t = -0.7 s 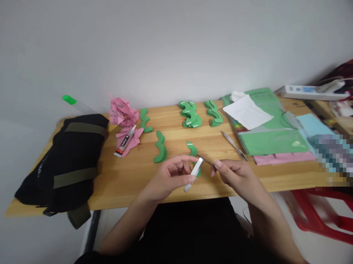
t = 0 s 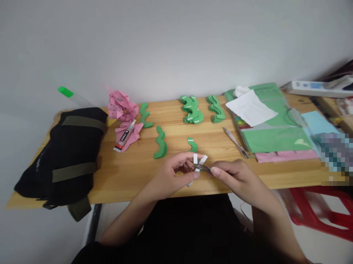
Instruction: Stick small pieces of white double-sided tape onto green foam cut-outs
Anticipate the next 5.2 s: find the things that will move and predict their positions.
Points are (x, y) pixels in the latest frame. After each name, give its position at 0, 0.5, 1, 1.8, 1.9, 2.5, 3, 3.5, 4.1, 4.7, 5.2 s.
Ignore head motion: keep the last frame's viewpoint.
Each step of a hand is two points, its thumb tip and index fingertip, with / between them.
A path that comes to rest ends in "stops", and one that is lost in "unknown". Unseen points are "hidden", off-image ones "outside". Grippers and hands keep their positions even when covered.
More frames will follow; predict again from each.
blue-handled thread snips: (206, 169) (206, 171) (205, 174) (225, 162) (221, 167) (220, 168) (219, 160) (222, 149) (222, 139) (217, 150) (213, 152)
white double-sided tape roll: (196, 172) (200, 182) (197, 184) (200, 172) (204, 173) (205, 179) (205, 178) (169, 107) (165, 115) stops
small white tape piece: (195, 158) (196, 160) (194, 157) (191, 153) (193, 154) (198, 157) (199, 153) (167, 95) (196, 143) (193, 149) (193, 148)
small white tape piece: hidden hidden hidden hidden hidden hidden (211, 152) (208, 148) (205, 143) (203, 157) (201, 160)
left hand: (201, 175)/(204, 159) (194, 165)/(205, 164) (200, 160)/(205, 164) (206, 180)/(200, 156) (206, 178)/(202, 157) (209, 182)/(208, 160) (210, 183)/(209, 156) (170, 115)/(169, 95) (201, 155)/(203, 145) (198, 157)/(199, 149) (201, 161)/(200, 150)
right hand: (209, 169)/(223, 185) (210, 171)/(224, 188) (208, 176)/(217, 188) (232, 163)/(232, 177) (226, 167)/(235, 183) (223, 169)/(239, 184) (222, 160)/(228, 175) (226, 147)/(227, 162) (210, 144)/(207, 150) (203, 157)/(205, 162) (202, 160)/(204, 165)

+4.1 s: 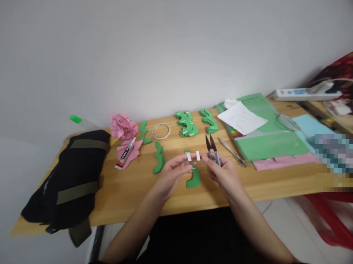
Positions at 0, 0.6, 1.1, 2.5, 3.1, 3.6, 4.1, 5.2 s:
blue-handled thread snips: (213, 150) (209, 162) (206, 163) (202, 176) (203, 174) (202, 173) (199, 172) (207, 199)
small white tape piece: (189, 156) (187, 162) (187, 161) (180, 154) (181, 154) (182, 154) (181, 154) (192, 167)
small white tape piece: (198, 155) (197, 169) (195, 172) (194, 160) (195, 162) (196, 163) (194, 164) (196, 197)
left hand: (193, 168)/(196, 158) (193, 170)/(194, 161) (196, 173)/(194, 162) (196, 162)/(188, 154) (196, 163)/(188, 155) (196, 164)/(189, 155) (195, 165)/(190, 155) (195, 193)/(201, 168)
right hand: (201, 156)/(201, 161) (197, 169)/(200, 174) (196, 172)/(200, 177) (202, 173)/(201, 186) (203, 173)/(207, 188) (203, 173)/(209, 189) (201, 172)/(207, 189) (205, 207)/(217, 215)

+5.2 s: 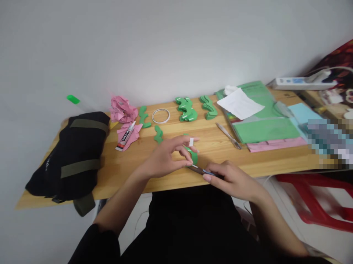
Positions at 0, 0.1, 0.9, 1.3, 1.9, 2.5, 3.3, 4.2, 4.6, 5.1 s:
blue-handled thread snips: (204, 172) (204, 174) (210, 154) (212, 152) (206, 150) (202, 157) (206, 158) (196, 151) (196, 151) (196, 154)
small white tape piece: (191, 142) (191, 144) (177, 143) (171, 146) (174, 144) (177, 158) (181, 160) (177, 156) stops
small white tape piece: (195, 166) (195, 169) (192, 159) (187, 156) (189, 157) (185, 163) stops
left hand: (194, 164)/(200, 141) (194, 167)/(201, 144) (188, 157)/(182, 143) (183, 159)/(175, 145) (182, 158)/(179, 143) (178, 169)/(178, 151) (181, 170)/(182, 152) (179, 168)/(175, 146) stops
right hand: (202, 177)/(212, 184) (202, 179)/(215, 187) (194, 159)/(197, 161) (198, 154)/(199, 158) (193, 156)/(196, 160) (190, 162)/(193, 168) (193, 163)/(195, 169) (191, 161)/(195, 164) (191, 160)/(195, 163) (190, 164)/(195, 164)

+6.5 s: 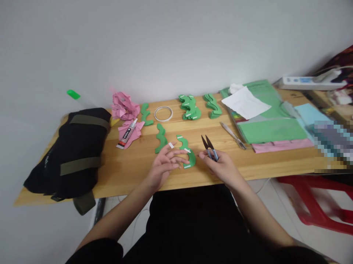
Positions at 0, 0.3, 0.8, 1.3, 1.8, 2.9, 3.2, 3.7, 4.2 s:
blue-handled thread snips: (210, 149) (211, 150) (215, 150) (203, 149) (196, 149) (196, 131) stops
wavy green foam cut-out: (186, 150) (186, 150) (186, 149) (185, 146) (181, 147) (183, 140) stops
small white tape piece: (171, 145) (177, 150) (181, 151) (176, 149) (165, 146) hidden hidden hidden hidden
left hand: (179, 165)/(177, 143) (187, 172)/(184, 148) (187, 162)/(184, 145) (185, 161)/(180, 144) (171, 151)/(166, 137) (185, 157)/(189, 147) stops
right hand: (199, 155)/(200, 159) (196, 157)/(200, 161) (202, 155)/(205, 150) (195, 155)/(199, 146) (193, 156)/(197, 144) (191, 135)/(194, 140) (192, 137)/(193, 141) (190, 140)/(193, 141) (190, 140)/(196, 140)

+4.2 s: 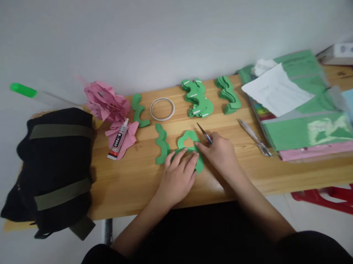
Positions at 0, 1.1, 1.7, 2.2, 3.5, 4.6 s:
blue-handled thread snips: (206, 135) (257, 185) (243, 185) (240, 184) (225, 189) (221, 191)
wavy green foam cut-out: (191, 147) (202, 170) (200, 169) stops
small white tape piece: hidden (221, 186) (216, 180) (220, 187) (215, 181) (215, 192)
left hand: (193, 169)/(198, 156) (207, 183)/(209, 170) (214, 186)/(214, 189) (220, 192)/(217, 191) (214, 184)/(213, 187) (211, 188)/(204, 166)
right hand: (198, 143)/(205, 143) (232, 195)/(225, 186) (226, 191)/(214, 181) (239, 193)/(216, 183) (234, 192)/(227, 204) (227, 194)/(226, 202)

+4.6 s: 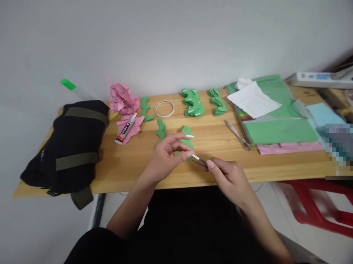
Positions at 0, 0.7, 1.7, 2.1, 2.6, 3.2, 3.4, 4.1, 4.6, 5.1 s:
blue-handled thread snips: (203, 164) (202, 166) (209, 151) (209, 150) (211, 149) (217, 145) (217, 145) (201, 147) (209, 142) (202, 143)
small white tape piece: (196, 157) (195, 163) (195, 156) (195, 156) (194, 156) (201, 147) (202, 147) (192, 155) (197, 150) (193, 151)
left hand: (193, 153)/(190, 139) (193, 160)/(195, 147) (186, 161)/(186, 148) (186, 162)/(187, 149) (186, 162)/(187, 149) (196, 178)/(194, 165) (199, 179)/(196, 165) (202, 183)/(198, 169) stops
right hand: (206, 162)/(208, 176) (204, 165)/(210, 180) (198, 158)/(201, 162) (197, 157)/(199, 155) (198, 156)/(200, 160) (205, 148)/(206, 151) (205, 149)/(207, 152) (194, 154)/(199, 159) (198, 148)/(203, 155) (196, 150)/(198, 154)

